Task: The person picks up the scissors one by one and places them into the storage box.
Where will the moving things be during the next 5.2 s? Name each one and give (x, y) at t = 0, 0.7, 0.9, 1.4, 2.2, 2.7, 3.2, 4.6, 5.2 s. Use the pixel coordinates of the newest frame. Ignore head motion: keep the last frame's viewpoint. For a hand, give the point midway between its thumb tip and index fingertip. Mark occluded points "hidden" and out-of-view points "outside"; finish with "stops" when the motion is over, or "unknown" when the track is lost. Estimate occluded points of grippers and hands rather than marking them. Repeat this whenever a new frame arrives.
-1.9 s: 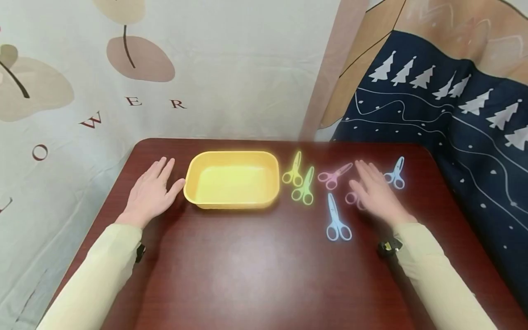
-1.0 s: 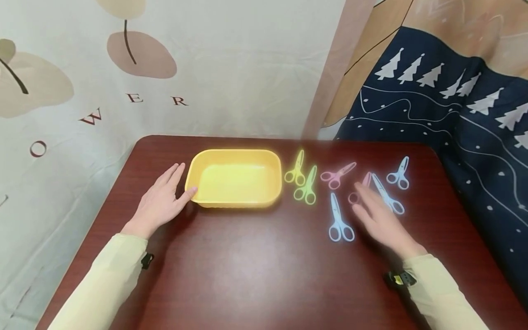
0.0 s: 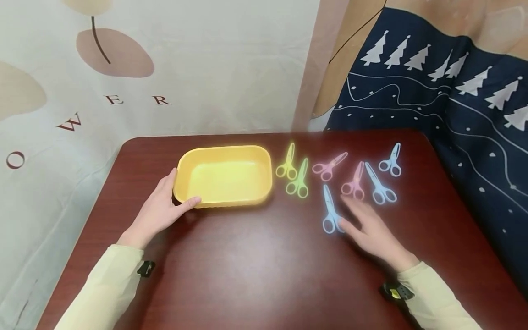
large light blue scissors: (332, 213) (332, 213) (332, 213) (332, 212) (334, 212) (334, 211) (333, 204) (333, 179) (314, 173)
right hand: (332, 209) (324, 214) (325, 215) (325, 217) (327, 218) (328, 215) (333, 210) (339, 176) (318, 169)

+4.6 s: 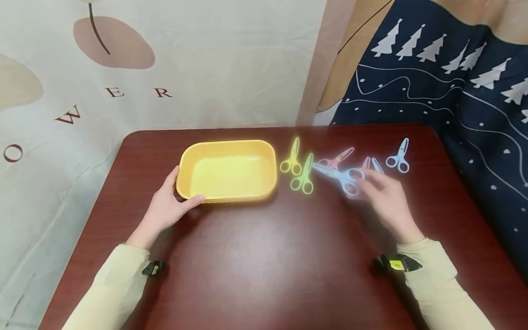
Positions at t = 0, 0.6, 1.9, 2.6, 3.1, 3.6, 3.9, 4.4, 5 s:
large light blue scissors: (340, 176) (321, 170) (290, 169) (276, 165) (268, 163) (258, 162) (254, 162) (245, 160) (240, 162)
right hand: (346, 174) (326, 167) (295, 165) (281, 161) (270, 159) (261, 156) (257, 154) (247, 153) (239, 155)

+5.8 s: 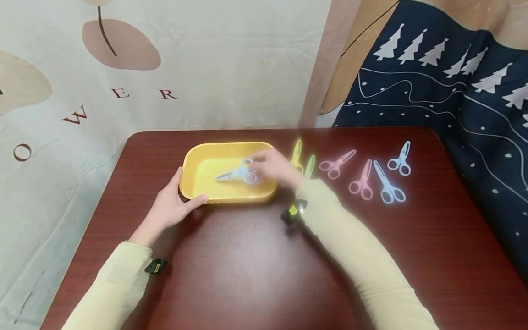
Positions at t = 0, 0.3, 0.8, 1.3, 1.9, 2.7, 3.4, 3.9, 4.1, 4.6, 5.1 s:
large light blue scissors: (238, 173) (237, 177) (234, 185) (233, 191) stops
right hand: (239, 166) (237, 172) (235, 179) (236, 181) (235, 180) (254, 173) (277, 170) (294, 166) (300, 166) (306, 169) (306, 172)

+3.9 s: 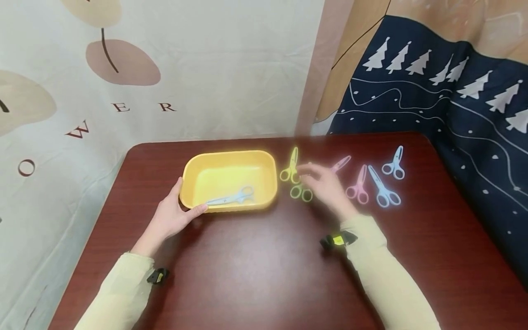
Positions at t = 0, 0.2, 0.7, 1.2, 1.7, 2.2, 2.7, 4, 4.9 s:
green scissors: (303, 186) (303, 186) (303, 186) (303, 186) (303, 186) (303, 186) (310, 181) (312, 180) (317, 183)
right hand: (291, 172) (297, 172) (302, 175) (303, 177) (300, 179) (297, 181) (292, 185) (298, 189) (298, 197)

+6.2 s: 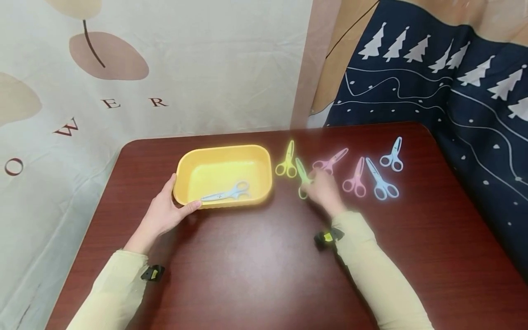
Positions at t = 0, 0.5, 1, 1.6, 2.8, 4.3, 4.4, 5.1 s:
green scissors: (305, 180) (308, 176) (311, 171) (312, 167) (305, 160) (288, 157) (288, 157) (282, 156)
right hand: (299, 184) (303, 178) (308, 173) (310, 168) (304, 159) (290, 156) (289, 155) (283, 155)

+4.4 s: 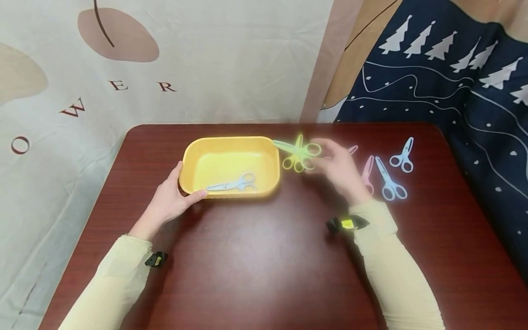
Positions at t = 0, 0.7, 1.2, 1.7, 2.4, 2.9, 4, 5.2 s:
green scissors: (299, 152) (292, 151) (288, 151) (284, 151) (279, 150) (275, 150) (266, 150) (253, 152)
right hand: (300, 151) (294, 150) (290, 149) (285, 149) (279, 147) (276, 146) (266, 146) (251, 148)

